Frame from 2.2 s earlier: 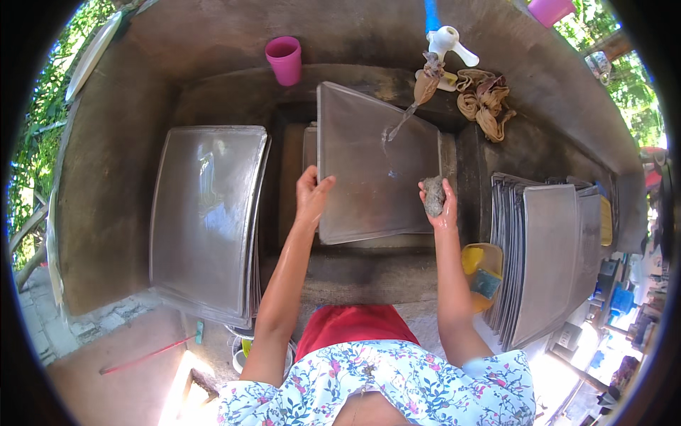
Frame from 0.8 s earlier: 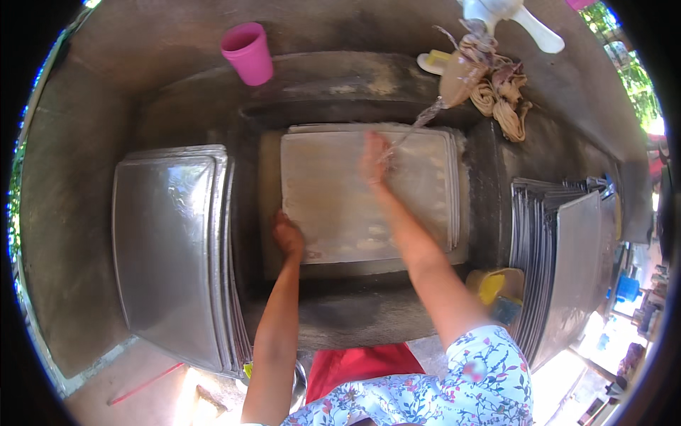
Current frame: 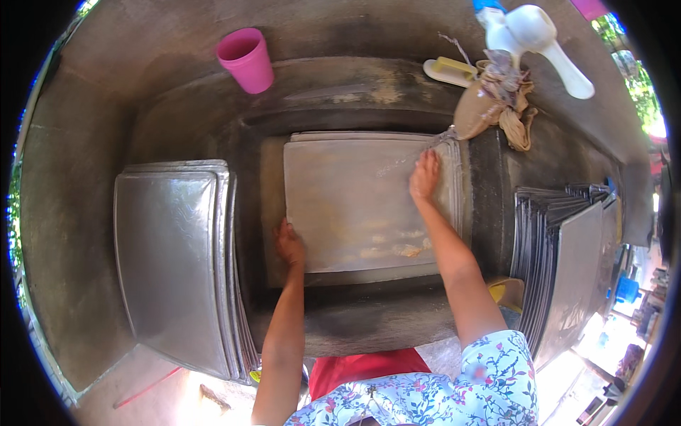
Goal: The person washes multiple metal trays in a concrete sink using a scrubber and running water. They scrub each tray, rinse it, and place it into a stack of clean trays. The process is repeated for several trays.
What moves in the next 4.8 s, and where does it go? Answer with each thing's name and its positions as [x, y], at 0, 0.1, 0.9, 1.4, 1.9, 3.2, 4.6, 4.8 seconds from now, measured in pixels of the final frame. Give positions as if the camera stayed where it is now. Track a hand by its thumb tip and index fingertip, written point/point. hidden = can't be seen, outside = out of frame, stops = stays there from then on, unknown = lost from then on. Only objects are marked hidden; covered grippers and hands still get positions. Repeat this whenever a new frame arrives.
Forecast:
gray steel wool scrubber: hidden hidden [320, 243] hidden hidden hidden [334, 263] [368, 258]
left hand: [288, 226]/[282, 219] [290, 226]/[284, 218] [280, 216]/[289, 216] [299, 215]/[293, 218] [293, 214]/[287, 217] [287, 218]/[282, 218] [295, 209]/[292, 218] [298, 212]/[288, 218]
right hand: [408, 165]/[413, 154] [365, 149]/[367, 140] [331, 242]/[320, 233] [360, 252]/[347, 243] [410, 219]/[412, 206] [425, 206]/[428, 192] [345, 271]/[333, 263] [435, 219]/[434, 204]

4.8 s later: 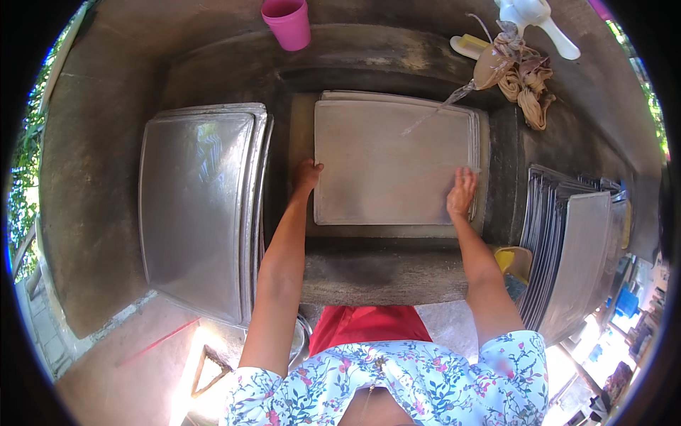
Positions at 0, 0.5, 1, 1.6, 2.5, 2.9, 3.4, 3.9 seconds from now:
rectangular metal baking tray: [393, 163] [379, 167] [218, 206] [197, 225] [193, 211] stops
gray steel wool scrubber: [386, 214] [458, 209] [404, 186] hidden hidden hidden hidden hidden
left hand: [322, 167]/[311, 172] [309, 167]/[303, 163] [185, 300]/[173, 287] [218, 267]/[194, 259] [321, 179]/[312, 175] [319, 180]/[313, 178] stops
right hand: [452, 185]/[453, 171] [464, 206]/[472, 193] [408, 178]/[409, 164] [234, 201]/[225, 191] [415, 122]/[425, 112] [430, 160]/[440, 146] [443, 140]/[448, 127] [389, 160]/[390, 143]

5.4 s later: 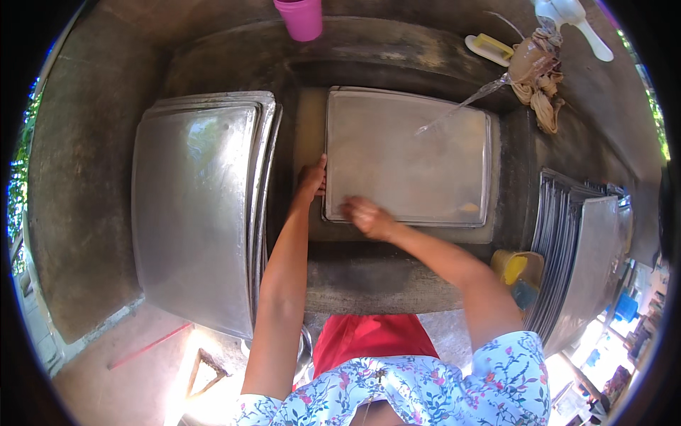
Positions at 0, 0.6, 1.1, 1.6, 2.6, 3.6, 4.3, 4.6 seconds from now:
rectangular metal baking tray: [409, 158] [404, 162] [405, 159] [407, 161] [195, 234] [194, 199] stops
gray steel wool scrubber: [350, 209] [347, 179] [344, 156] [459, 212] [296, 169] hidden hidden hidden
left hand: [323, 152]/[324, 174] [328, 177]/[320, 180] [321, 173]/[314, 175] [325, 174]/[319, 176] [213, 313]/[199, 309] [328, 190]/[325, 182] stops
right hand: [353, 210]/[346, 203] [464, 193]/[466, 180] [347, 169]/[342, 155] [467, 201]/[469, 191] [269, 143]/[276, 145] [374, 151]/[373, 139] [452, 135]/[457, 123] [377, 143]/[378, 126]

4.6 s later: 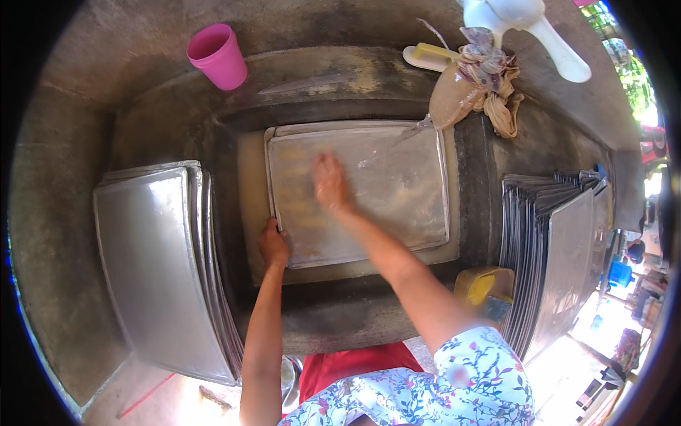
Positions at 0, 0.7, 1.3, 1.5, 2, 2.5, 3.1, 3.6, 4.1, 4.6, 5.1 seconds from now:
gray steel wool scrubber: hidden [282, 174] [310, 210] [309, 147] [302, 164] [299, 225] [370, 227] [418, 227] hidden hidden hidden
left hand: [282, 233]/[277, 225] [284, 232]/[280, 227] [288, 229]/[282, 224] [288, 229]/[282, 223] [285, 219]/[282, 218] [287, 207]/[279, 210] [281, 210]/[275, 212] [279, 208]/[272, 210] [278, 209]/[272, 209] [273, 212]/[268, 214] [283, 211]/[277, 213]
right hand: [325, 177]/[323, 160] [286, 189]/[281, 176] [311, 212]/[300, 201] [307, 160]/[302, 146] [300, 186]/[292, 172] [306, 230]/[297, 219] [384, 174]/[393, 163] [426, 220]/[431, 220] [429, 225]/[432, 222] [346, 147]/[349, 136] [380, 146]/[384, 137]

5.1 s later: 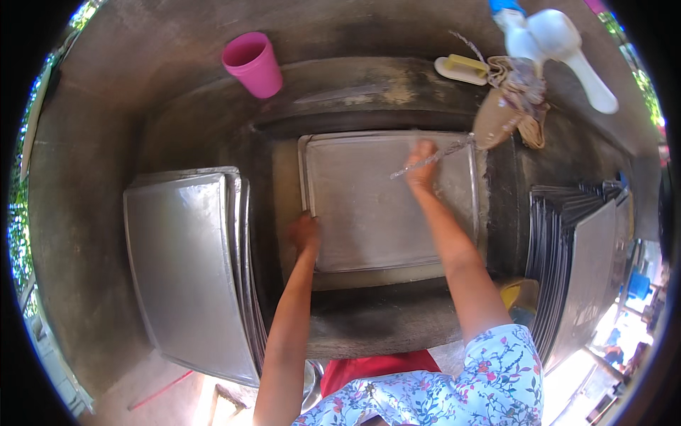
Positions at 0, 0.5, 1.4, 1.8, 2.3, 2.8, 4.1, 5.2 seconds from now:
rectangular metal baking tray: [390, 202] [396, 196] [224, 275] [185, 292] stops
gray steel wool scrubber: hidden [349, 224] [430, 236] [408, 229] [381, 220] [355, 212] [341, 221] [332, 245]
left hand: [316, 218]/[310, 219] [318, 217]/[314, 218] [187, 363]/[174, 351] [200, 368]/[183, 361] [322, 233]/[316, 213] [321, 234]/[314, 210] [324, 233]/[316, 209] [320, 221]/[312, 197]
right hand: [412, 156]/[416, 147] [355, 228]/[346, 219] [435, 225]/[436, 210] [389, 218]/[387, 208] [427, 221]/[424, 208] [356, 223]/[355, 204] [349, 219]/[338, 208] [339, 256]/[333, 253]

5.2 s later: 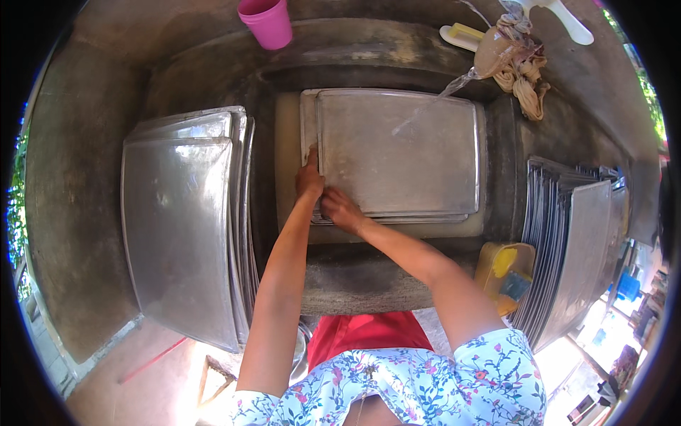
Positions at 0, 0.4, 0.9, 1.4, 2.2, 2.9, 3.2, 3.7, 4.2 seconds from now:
rectangular metal baking tray: [400, 153] [392, 155] [397, 153] [385, 161] [388, 159] [375, 155] [348, 149] [185, 251] [183, 237]
gray steel wool scrubber: [330, 200] hidden hidden hidden hidden [442, 190] [424, 175] [405, 176] [325, 194]
left hand: [319, 176]/[312, 153] [318, 178]/[313, 169] [319, 178]/[312, 171] [313, 187]/[304, 186] [302, 184]/[298, 179] [301, 183]/[294, 191] [283, 211]/[273, 224] [190, 323]/[174, 314] [265, 201]/[253, 171]
right hand: [337, 211]/[330, 208] [460, 149]/[466, 138] [411, 184]/[410, 168] [437, 172]/[439, 158] [429, 159]/[435, 155] [444, 177]/[455, 165] [426, 162]/[427, 147] [405, 161]/[405, 150] [334, 203]/[326, 193]

